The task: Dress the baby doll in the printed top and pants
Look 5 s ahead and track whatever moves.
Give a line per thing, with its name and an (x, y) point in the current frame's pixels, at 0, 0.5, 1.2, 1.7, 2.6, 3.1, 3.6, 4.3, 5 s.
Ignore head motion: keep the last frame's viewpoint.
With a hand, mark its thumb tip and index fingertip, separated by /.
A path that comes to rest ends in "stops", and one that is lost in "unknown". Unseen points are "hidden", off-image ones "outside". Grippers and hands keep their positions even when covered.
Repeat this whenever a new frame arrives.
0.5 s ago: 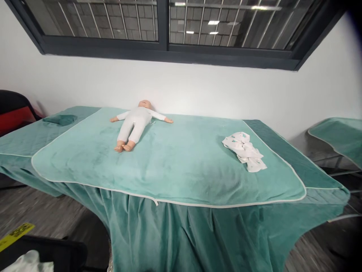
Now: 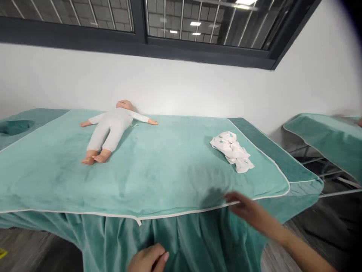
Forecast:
white printed baby top: (232, 153) (228, 147) (196, 139) (159, 150) (158, 164) (147, 172) (155, 180) (157, 187) (152, 186)
teal-printed baby pants: (230, 144) (225, 139) (212, 171) (170, 200) (169, 204) (207, 175) (238, 157) (229, 164) (236, 168)
right hand: (232, 205)/(227, 202) (230, 146)/(230, 144) (200, 122)/(201, 119) (167, 186)/(159, 161) (182, 188)/(175, 175) (221, 167)/(217, 162) (247, 147)/(250, 143) (226, 159)/(226, 153) (209, 162)/(211, 143)

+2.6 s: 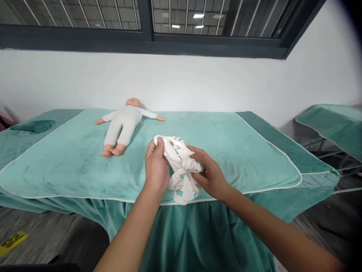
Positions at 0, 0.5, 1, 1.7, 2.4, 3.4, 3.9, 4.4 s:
white printed baby top: (173, 151) (163, 159) (170, 166) (174, 170) (170, 168) (182, 147) (180, 145) (180, 151)
teal-printed baby pants: (186, 184) (217, 162) (247, 147) (238, 155) (245, 158) stops
left hand: (163, 137)/(167, 141) (140, 133)/(141, 129) (159, 140)/(160, 137) (176, 133)/(177, 130) (188, 137)/(188, 143) (134, 131)/(141, 123) (146, 124)/(147, 121) (171, 135)/(169, 133)
right hand: (194, 173)/(188, 161) (231, 155)/(226, 151) (256, 138)/(260, 134) (234, 151)/(235, 145) (219, 151)/(221, 134) (213, 128)/(204, 125) (209, 125)/(203, 121) (184, 136)/(188, 132)

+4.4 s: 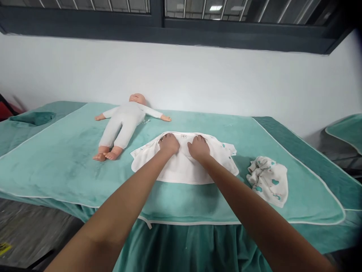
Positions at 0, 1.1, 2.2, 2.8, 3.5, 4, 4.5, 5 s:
white printed baby top: (184, 159) (189, 149) stops
left hand: (175, 139)/(174, 137) (181, 137)/(179, 131) (185, 135)/(178, 129) (185, 145)/(178, 137) (184, 148)/(178, 140) (184, 148)/(178, 140) unknown
right hand: (190, 142)/(196, 137) (192, 139)/(190, 134) (188, 135)/(196, 130) (188, 144)/(195, 137) (188, 155)/(191, 146) (187, 177)/(189, 163) (191, 168)/(189, 169) (190, 171)/(189, 174)

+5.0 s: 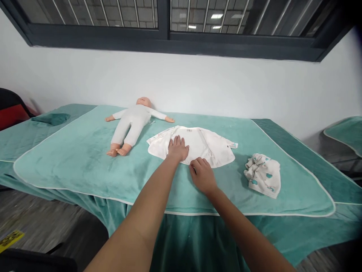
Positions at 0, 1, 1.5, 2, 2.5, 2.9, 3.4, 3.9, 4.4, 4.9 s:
right hand: (192, 165)/(192, 168) (223, 168)/(218, 169) (229, 142)/(233, 144) (240, 138)/(243, 135) (228, 142)/(225, 139) (229, 142)/(228, 137) (183, 140)/(183, 134) (170, 140)/(173, 133) (165, 154)/(164, 143) (171, 157)/(168, 146)

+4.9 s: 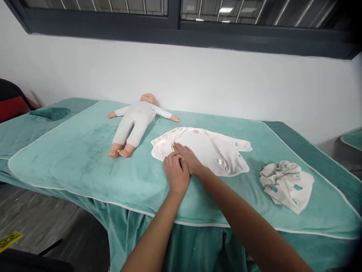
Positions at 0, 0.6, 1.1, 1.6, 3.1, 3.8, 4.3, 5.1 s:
left hand: (181, 159)/(183, 159) (184, 165)/(186, 164) (184, 166)/(187, 165) (186, 165)/(187, 167) (188, 164)/(187, 169) (189, 164)/(187, 170) (189, 164)/(187, 169) (189, 166)/(188, 173)
right hand: (176, 160)/(173, 147) (176, 142)/(178, 136) (192, 138)/(194, 132) (201, 143)/(204, 136) (198, 138)/(204, 132) (186, 138)/(191, 131) (180, 137)/(183, 130) (175, 148)/(175, 140)

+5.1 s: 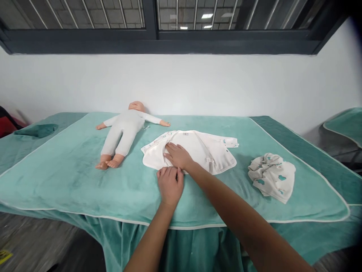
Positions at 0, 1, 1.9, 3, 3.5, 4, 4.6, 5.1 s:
white printed baby top: (190, 151) (190, 151) (190, 151) (190, 151) (190, 151) (190, 151) (190, 151) (178, 160)
baby doll: (128, 125) (128, 125) (128, 125) (127, 125) (152, 124) (194, 145) (195, 147) (200, 145)
left hand: (179, 170)/(179, 177) (179, 171)/(179, 177) (144, 178)/(146, 165) (116, 124)/(122, 125) (144, 124)/(144, 119) (186, 145)/(178, 138) (175, 145)/(176, 143) (160, 140)/(160, 140)
right hand: (166, 153)/(166, 146) (196, 163)/(201, 153) (181, 183)/(184, 165) unknown

